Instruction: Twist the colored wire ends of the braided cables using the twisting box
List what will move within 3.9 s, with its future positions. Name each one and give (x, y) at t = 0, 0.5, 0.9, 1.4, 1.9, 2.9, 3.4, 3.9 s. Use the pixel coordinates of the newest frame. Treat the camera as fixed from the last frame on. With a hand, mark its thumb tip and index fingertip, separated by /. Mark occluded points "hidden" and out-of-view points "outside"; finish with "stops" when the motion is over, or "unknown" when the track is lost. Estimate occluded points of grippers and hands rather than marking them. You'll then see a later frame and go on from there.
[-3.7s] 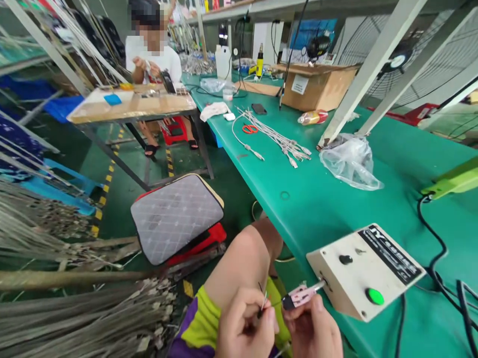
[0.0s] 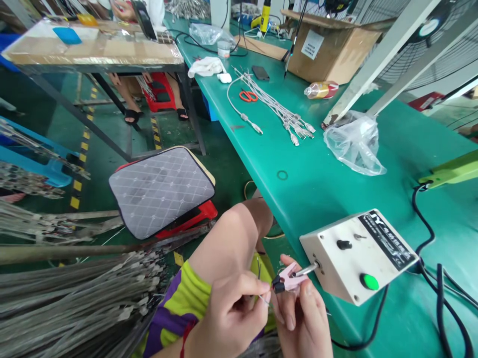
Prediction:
gray braided cable with colored wire ends: (260, 297) (249, 297) (255, 328) (265, 318) (260, 332) (258, 292) (247, 296) (258, 331)
left hand: (261, 289)/(267, 297) (259, 290)/(262, 297) (257, 317)/(259, 329) (259, 345)/(270, 342) (271, 331)/(262, 338) (262, 291)/(263, 295) (257, 292)/(259, 298) (259, 326)/(263, 337)

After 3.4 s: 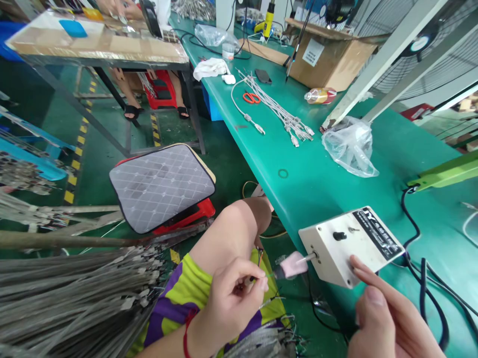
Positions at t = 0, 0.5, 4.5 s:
gray braided cable with colored wire ends: (250, 281) (262, 308) (240, 290)
left hand: (259, 278)/(261, 283) (262, 304)/(266, 313) (247, 285)/(247, 286)

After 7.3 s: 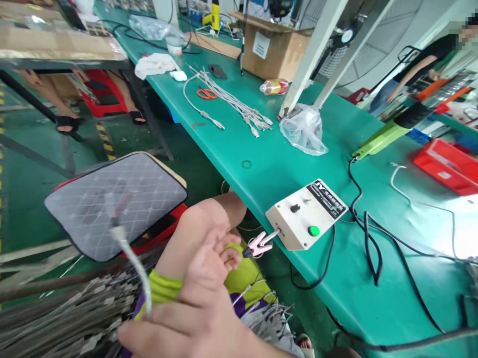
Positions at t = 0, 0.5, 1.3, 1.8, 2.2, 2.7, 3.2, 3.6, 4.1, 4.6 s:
gray braided cable with colored wire ends: (143, 283) (177, 283) (231, 283) (233, 277) (233, 280) (237, 280) (237, 284) (238, 291) (230, 290) (230, 282)

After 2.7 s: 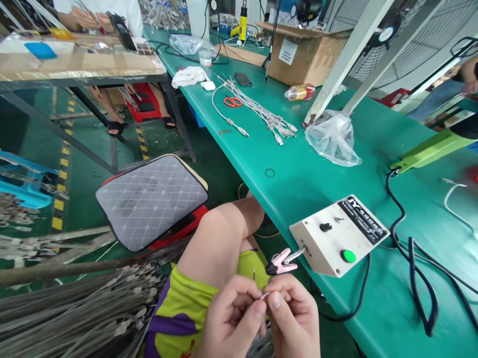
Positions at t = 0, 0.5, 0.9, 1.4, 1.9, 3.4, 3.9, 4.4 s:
gray braided cable with colored wire ends: (260, 297) (261, 303) (260, 309) (253, 306) (252, 297) (251, 284) (249, 285) (254, 312)
left hand: (260, 300)/(259, 308) (265, 303)/(259, 310) (264, 306)/(260, 315) (253, 305)/(257, 310) (252, 294)/(256, 299) (260, 279)/(253, 290) (255, 278)/(253, 289) (259, 309)/(259, 316)
right hand: (272, 291)/(264, 296) (263, 307)/(258, 294) (296, 296)/(293, 294) (287, 296)/(280, 294) (262, 290)/(261, 291) (304, 277)/(266, 296) unknown

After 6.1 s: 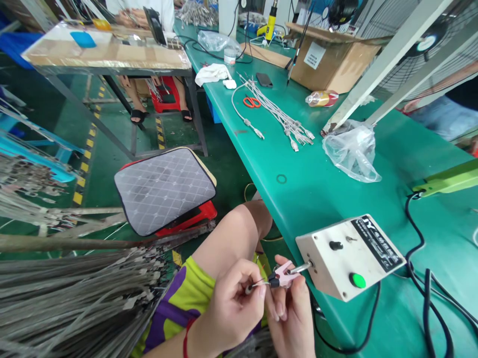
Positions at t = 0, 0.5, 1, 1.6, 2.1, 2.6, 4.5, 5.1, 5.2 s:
gray braided cable with colored wire ends: (254, 285) (249, 291) (247, 309) (258, 321) (250, 296) (245, 305) (251, 310) (259, 308) (259, 307)
left hand: (261, 283)/(258, 290) (256, 284)/(255, 295) (253, 305)/(254, 312) (259, 324)/(256, 328) (250, 299)/(251, 300) (253, 304)/(251, 311) (254, 307)/(254, 311) (255, 323)/(263, 324) (256, 321)/(261, 324)

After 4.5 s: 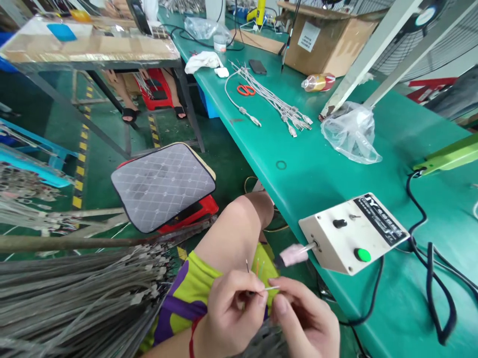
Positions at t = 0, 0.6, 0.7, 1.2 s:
left hand: (261, 288)/(261, 291) (263, 302)/(270, 303) (264, 300)/(269, 303) (265, 290)/(264, 296)

